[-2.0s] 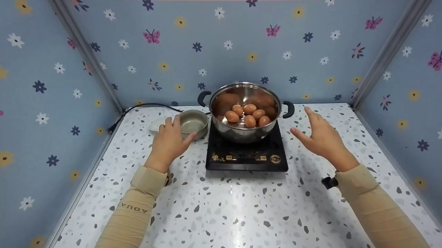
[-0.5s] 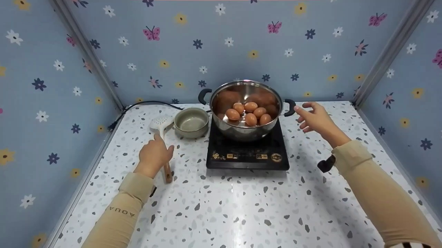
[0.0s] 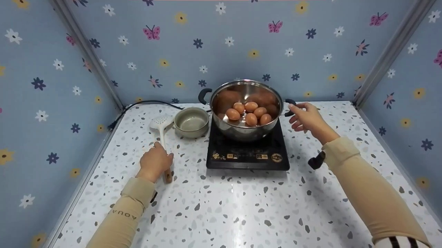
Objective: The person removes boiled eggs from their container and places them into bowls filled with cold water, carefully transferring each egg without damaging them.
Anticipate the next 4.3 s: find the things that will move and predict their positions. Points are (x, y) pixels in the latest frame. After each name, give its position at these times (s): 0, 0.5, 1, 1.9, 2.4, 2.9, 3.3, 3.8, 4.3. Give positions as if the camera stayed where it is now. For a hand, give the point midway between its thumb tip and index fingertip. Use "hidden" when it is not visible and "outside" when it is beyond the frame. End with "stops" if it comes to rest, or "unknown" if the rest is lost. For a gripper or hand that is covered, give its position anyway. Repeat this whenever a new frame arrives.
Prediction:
white slotted spoon with wooden handle: (162, 136) (162, 136) (162, 137) (163, 137) (163, 133) (154, 120) (155, 117) (171, 114) (179, 114)
left hand: (160, 147) (163, 152) (162, 155) (161, 153) (165, 150) (159, 138) (159, 133) (169, 135) (172, 136)

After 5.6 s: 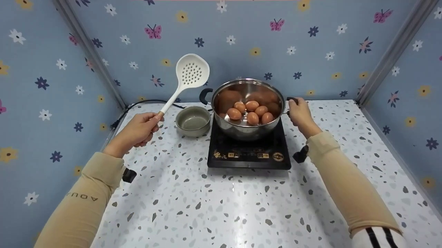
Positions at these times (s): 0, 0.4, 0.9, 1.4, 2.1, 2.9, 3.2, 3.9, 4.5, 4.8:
white slotted spoon with wooden handle: (178, 92) (186, 83) (195, 78) (206, 83) (217, 86) (228, 99) (227, 101) (230, 112) (235, 121) (236, 121)
brown egg: (253, 119) (253, 119) (253, 119) (253, 119) (253, 119) (253, 119) (253, 119) (255, 123) (261, 121) (263, 120)
left hand: (159, 116) (163, 107) (168, 100) (180, 99) (189, 100) (204, 103) (204, 103) (203, 110) (206, 112) (207, 114)

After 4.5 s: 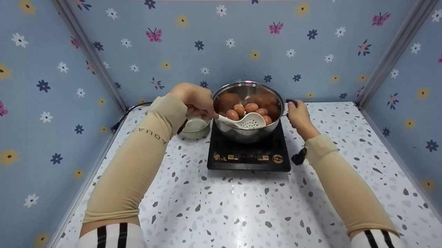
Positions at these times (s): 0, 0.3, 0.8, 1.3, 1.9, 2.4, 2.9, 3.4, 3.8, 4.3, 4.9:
white slotted spoon with wooden handle: (234, 123) (235, 123) (237, 122) (233, 114) (213, 106) (202, 104) (184, 101) (168, 97) (163, 105) (167, 113) (172, 122)
brown egg: (260, 123) (263, 122) (267, 120) (258, 106) (237, 96) (220, 99) (204, 94) (184, 88) (177, 96) (181, 105) (192, 116)
left hand: (205, 114) (207, 116) (205, 116) (201, 114) (183, 110) (168, 108) (151, 105) (138, 104) (135, 112) (143, 120) (148, 129)

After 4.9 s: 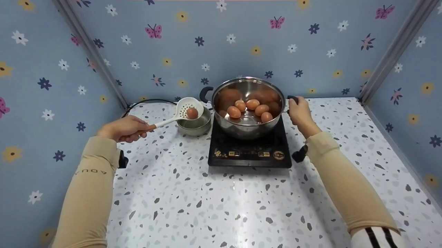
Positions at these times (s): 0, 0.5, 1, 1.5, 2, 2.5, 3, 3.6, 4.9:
white slotted spoon with wooden handle: (173, 119) (177, 122) (178, 124) (178, 122) (175, 112) (168, 98) (170, 84) (183, 77) (221, 96)
brown egg: (192, 113) (194, 117) (203, 116) (201, 122) (196, 126) stops
left hand: (149, 126) (154, 129) (157, 130) (156, 129) (153, 122) (149, 112) (150, 99) (159, 94) (194, 106)

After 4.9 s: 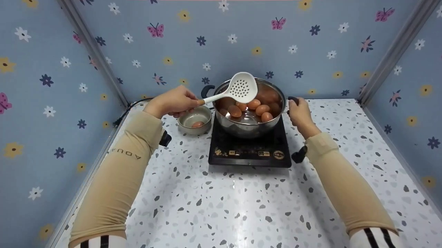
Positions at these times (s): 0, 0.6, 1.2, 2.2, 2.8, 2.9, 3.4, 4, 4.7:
white slotted spoon with wooden handle: (222, 95) (228, 105) (234, 107) (243, 117) (243, 114) (244, 113) (239, 113) (229, 106) (210, 101)
brown egg: (267, 117) (267, 117) (267, 117) (270, 118) (272, 112) (270, 110) (262, 108) (251, 100) (230, 95)
left hand: (195, 105) (203, 110) (209, 111) (216, 116) (213, 115) (212, 115) (205, 115) (195, 109) (178, 107)

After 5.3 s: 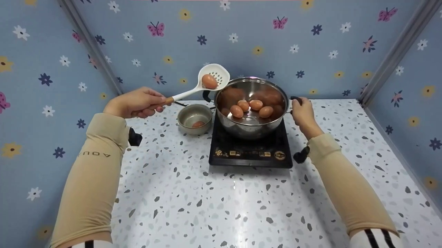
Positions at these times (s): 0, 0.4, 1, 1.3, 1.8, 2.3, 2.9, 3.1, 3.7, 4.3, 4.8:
white slotted spoon with wooden handle: (194, 90) (181, 88) (169, 98) (172, 105) (175, 116) (177, 122) (176, 123) (176, 122) (177, 115) (170, 103) (175, 94)
brown egg: (209, 81) (196, 78) (183, 87) (187, 93) (189, 105) (192, 110) (196, 112) (198, 113) (202, 117) stops
left hand: (165, 100) (154, 99) (147, 108) (152, 116) (156, 127) (158, 133) (157, 133) (157, 133) (159, 128) (155, 119) (159, 111)

